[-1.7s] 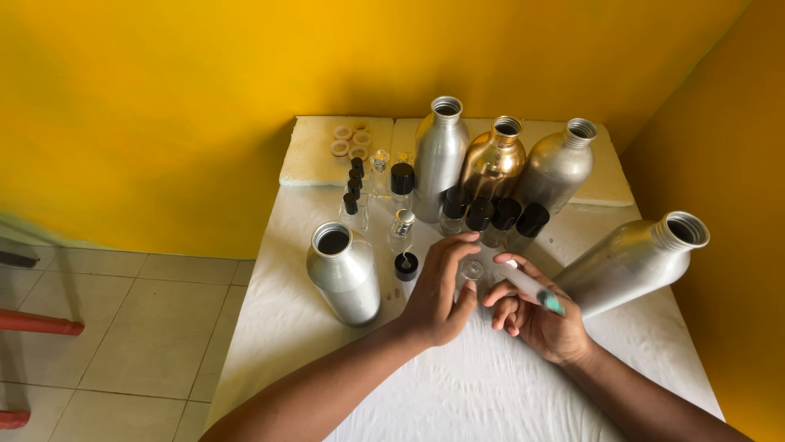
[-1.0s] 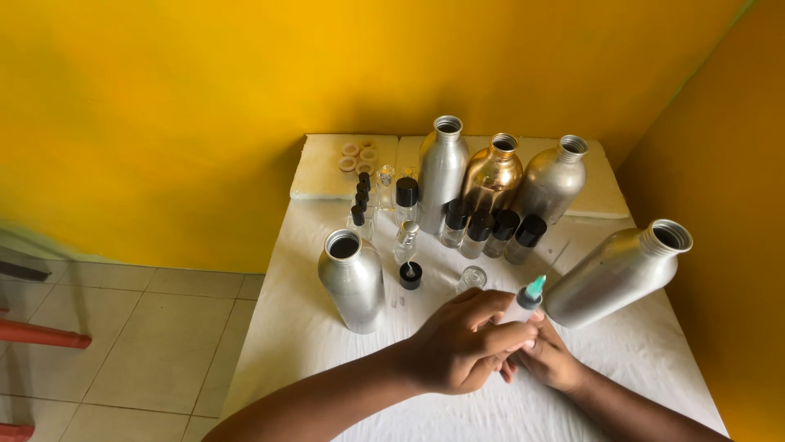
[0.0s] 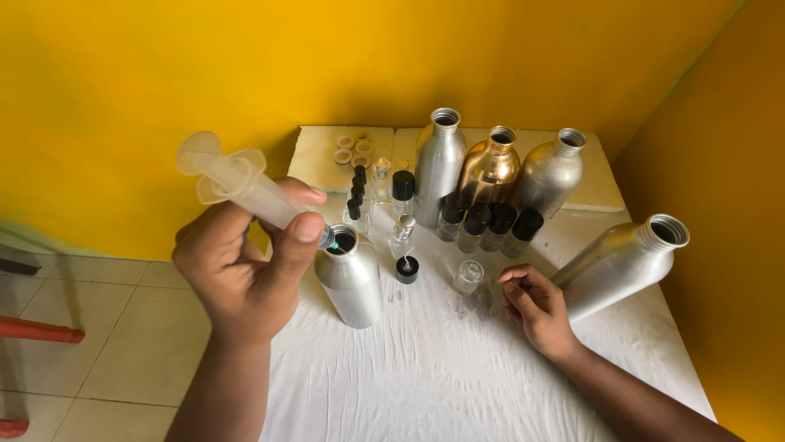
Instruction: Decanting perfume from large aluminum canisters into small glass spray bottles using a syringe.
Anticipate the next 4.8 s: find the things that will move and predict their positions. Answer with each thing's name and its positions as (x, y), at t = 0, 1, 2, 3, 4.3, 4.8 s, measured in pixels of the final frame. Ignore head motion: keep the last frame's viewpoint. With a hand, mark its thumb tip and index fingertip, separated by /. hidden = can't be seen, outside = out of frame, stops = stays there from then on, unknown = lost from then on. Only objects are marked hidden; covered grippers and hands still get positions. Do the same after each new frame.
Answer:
clear plastic syringe with green needle hub: (264, 199) (268, 167) (320, 195) (315, 182) (321, 187) (333, 191)
left hand: (318, 219)/(313, 202) (271, 190)/(271, 141) (314, 183)/(336, 177) (316, 174)/(345, 167) (329, 192)/(363, 168) (335, 197)/(373, 174)
right hand: (509, 289)/(500, 282) (494, 297)/(496, 266) (468, 297)/(467, 263) (467, 298)/(466, 265) stops

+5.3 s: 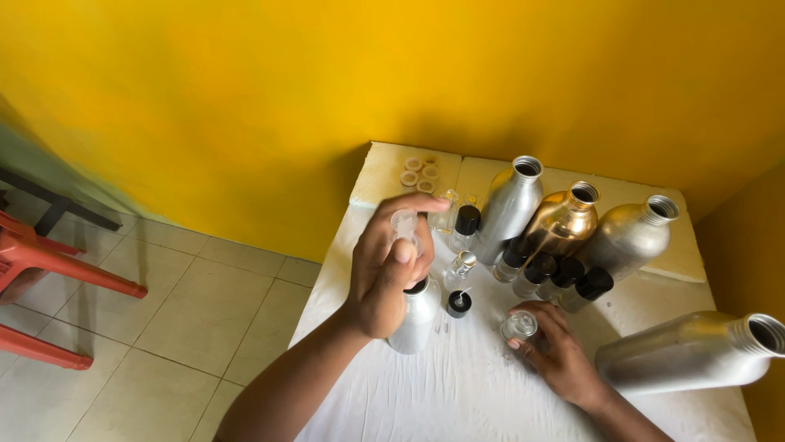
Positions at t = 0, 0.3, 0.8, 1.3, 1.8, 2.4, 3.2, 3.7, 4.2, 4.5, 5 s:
clear plastic syringe with green needle hub: (406, 233) (306, 324) (449, 408) (495, 303) (516, 300) (530, 323) (525, 315) (528, 318) (538, 322) (536, 295) (532, 280)
small uncapped clear glass bottle: (518, 327) (519, 329) (511, 329) (504, 328) (509, 331) (515, 344) (513, 343) (513, 343) (516, 344) stops
left hand: (405, 247)/(440, 206) (267, 409)/(325, 281) (433, 412)/(474, 430) (496, 270)/(508, 318) (522, 262)/(528, 315) (546, 286)/(542, 340) (527, 265)/(556, 326) (536, 274)/(562, 321) (549, 285)/(573, 329) (556, 310)/(510, 214) (542, 294)/(488, 211)
right hand: (511, 345)/(511, 316) (505, 346)/(507, 315) (491, 339)/(490, 308) (497, 346)/(493, 309) (496, 349)/(492, 314) (500, 354)/(499, 328) (500, 355)/(499, 325) (500, 356)/(498, 329) (507, 358)/(503, 320) (503, 356)/(503, 318) (503, 361)/(503, 327)

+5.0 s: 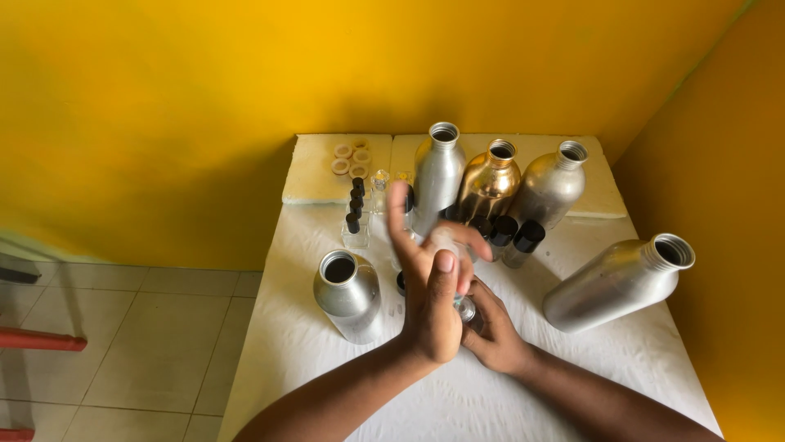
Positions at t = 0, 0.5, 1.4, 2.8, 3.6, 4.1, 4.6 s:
clear plastic syringe with green needle hub: (444, 248) (431, 245) (475, 285) (191, 323) (319, 225) (348, 249) (356, 252)
small uncapped clear glass bottle: (467, 311) (469, 307) hidden (467, 293) (463, 292) (462, 291) (467, 287)
left hand: (448, 259)/(399, 190) (452, 266)/(366, 206) (464, 271)/(498, 282) (129, 359)/(149, 293) (301, 200)/(340, 203) (343, 243)/(368, 265) (351, 253)/(373, 273)
right hand: (453, 332)/(449, 299) (456, 327)/(451, 296) (457, 330)/(460, 311) (457, 311)/(455, 291) (456, 310)/(452, 288) (457, 308)/(448, 289) (465, 301)/(452, 284)

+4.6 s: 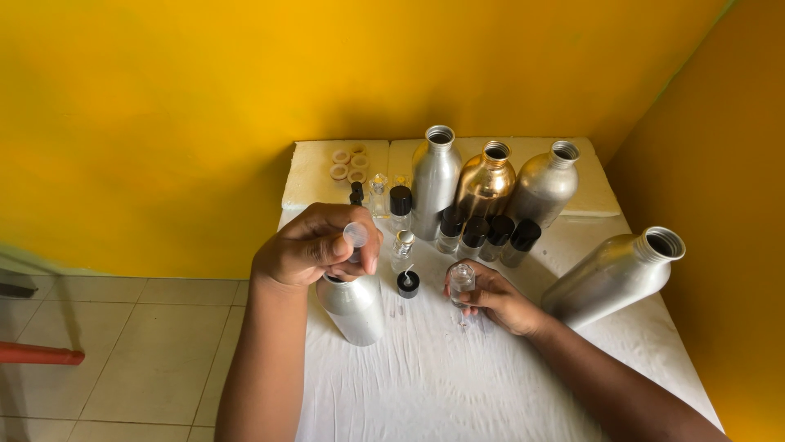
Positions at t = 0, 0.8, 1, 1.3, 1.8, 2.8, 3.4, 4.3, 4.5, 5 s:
clear plastic syringe with green needle hub: (353, 243) (346, 255) (348, 254) (348, 255) (351, 254) (356, 208) (306, 204) (297, 216) (299, 219) (324, 220)
left hand: (349, 243)/(370, 264) (337, 263)/(368, 281) (339, 262)/(371, 281) (341, 261)/(374, 281) (341, 260)/(372, 279) (360, 201)/(384, 211) (283, 171)/(311, 144) (252, 187)/(323, 171) (265, 187)/(324, 171) (294, 184)/(321, 188)

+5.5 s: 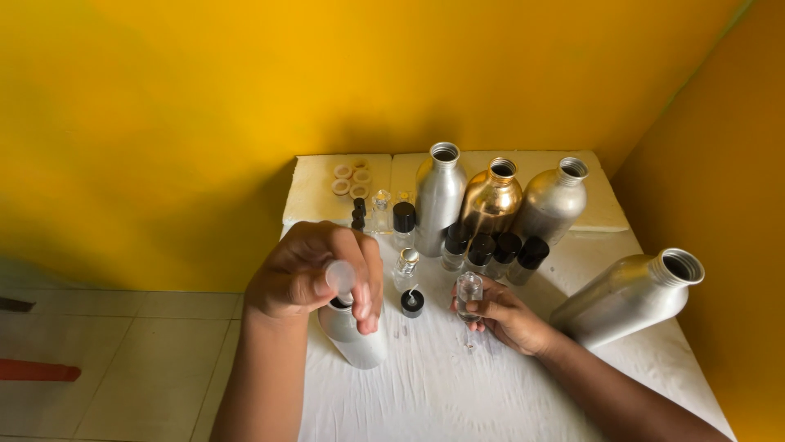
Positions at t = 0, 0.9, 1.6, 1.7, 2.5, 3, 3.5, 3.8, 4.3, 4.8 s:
clear plastic syringe with green needle hub: (342, 285) (340, 280) (338, 285) (334, 285) (372, 298) (372, 301) (292, 332) (218, 329) outside (425, 317)
small uncapped clear glass bottle: (469, 295) (469, 292) (470, 292) (470, 292) (471, 292) (470, 291) (469, 289) (469, 291) (462, 322) (479, 321)
left hand: (333, 284)/(355, 298) (331, 283)/(357, 300) (327, 286)/(360, 308) (325, 287)/(359, 309) (357, 301)/(406, 308) (361, 307)/(420, 308) (345, 394)/(328, 298) (148, 420)/(255, 298) outside (410, 285)/(431, 331)
right hand: (470, 305)/(463, 297) (471, 304)/(462, 293) (470, 303)/(464, 294) (470, 304)/(464, 295) (472, 302)/(463, 293) (472, 303)/(462, 293) (469, 305)/(457, 290) (470, 306)/(457, 291) (462, 344)/(450, 323) (464, 336)/(463, 314)

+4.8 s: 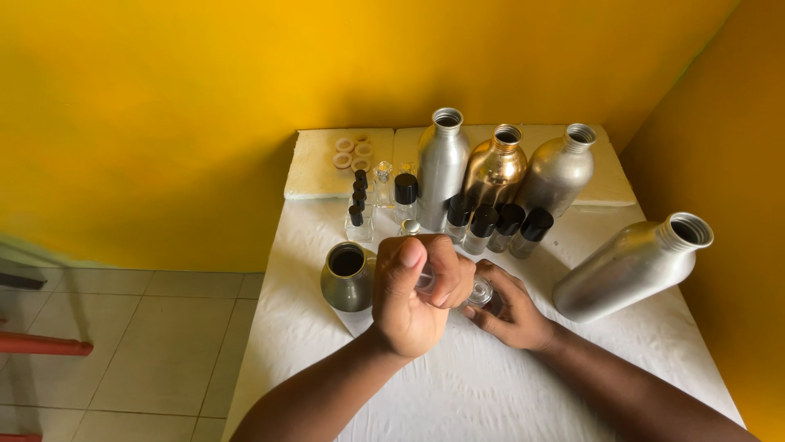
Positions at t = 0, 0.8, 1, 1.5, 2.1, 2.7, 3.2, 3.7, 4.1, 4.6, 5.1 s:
clear plastic syringe with green needle hub: (426, 280) (452, 281) (452, 276) (454, 262) (450, 267) (447, 271) (328, 272) (295, 218) (342, 248) (342, 266) (348, 260)
small uncapped clear glass bottle: (481, 295) (486, 306) (481, 307) (470, 308) (472, 308) (469, 306) (469, 294) stops
left hand: (411, 247)/(432, 295) (386, 253)/(467, 306) (470, 247)/(477, 310) (433, 220)/(501, 236) (446, 230)/(494, 245) (445, 231)/(491, 251) (332, 302)/(328, 242) (268, 211)/(319, 194) (328, 253)/(357, 276) (336, 263)/(361, 292) (337, 256)/(372, 283)
right hand: (465, 310)/(464, 288) (465, 315)/(469, 304) (466, 317)/(469, 308) (465, 322)/(456, 300) (465, 322)/(454, 299) (463, 323)/(457, 301) (465, 315)/(456, 292) (466, 311)/(455, 285) (462, 313)/(456, 289) stops

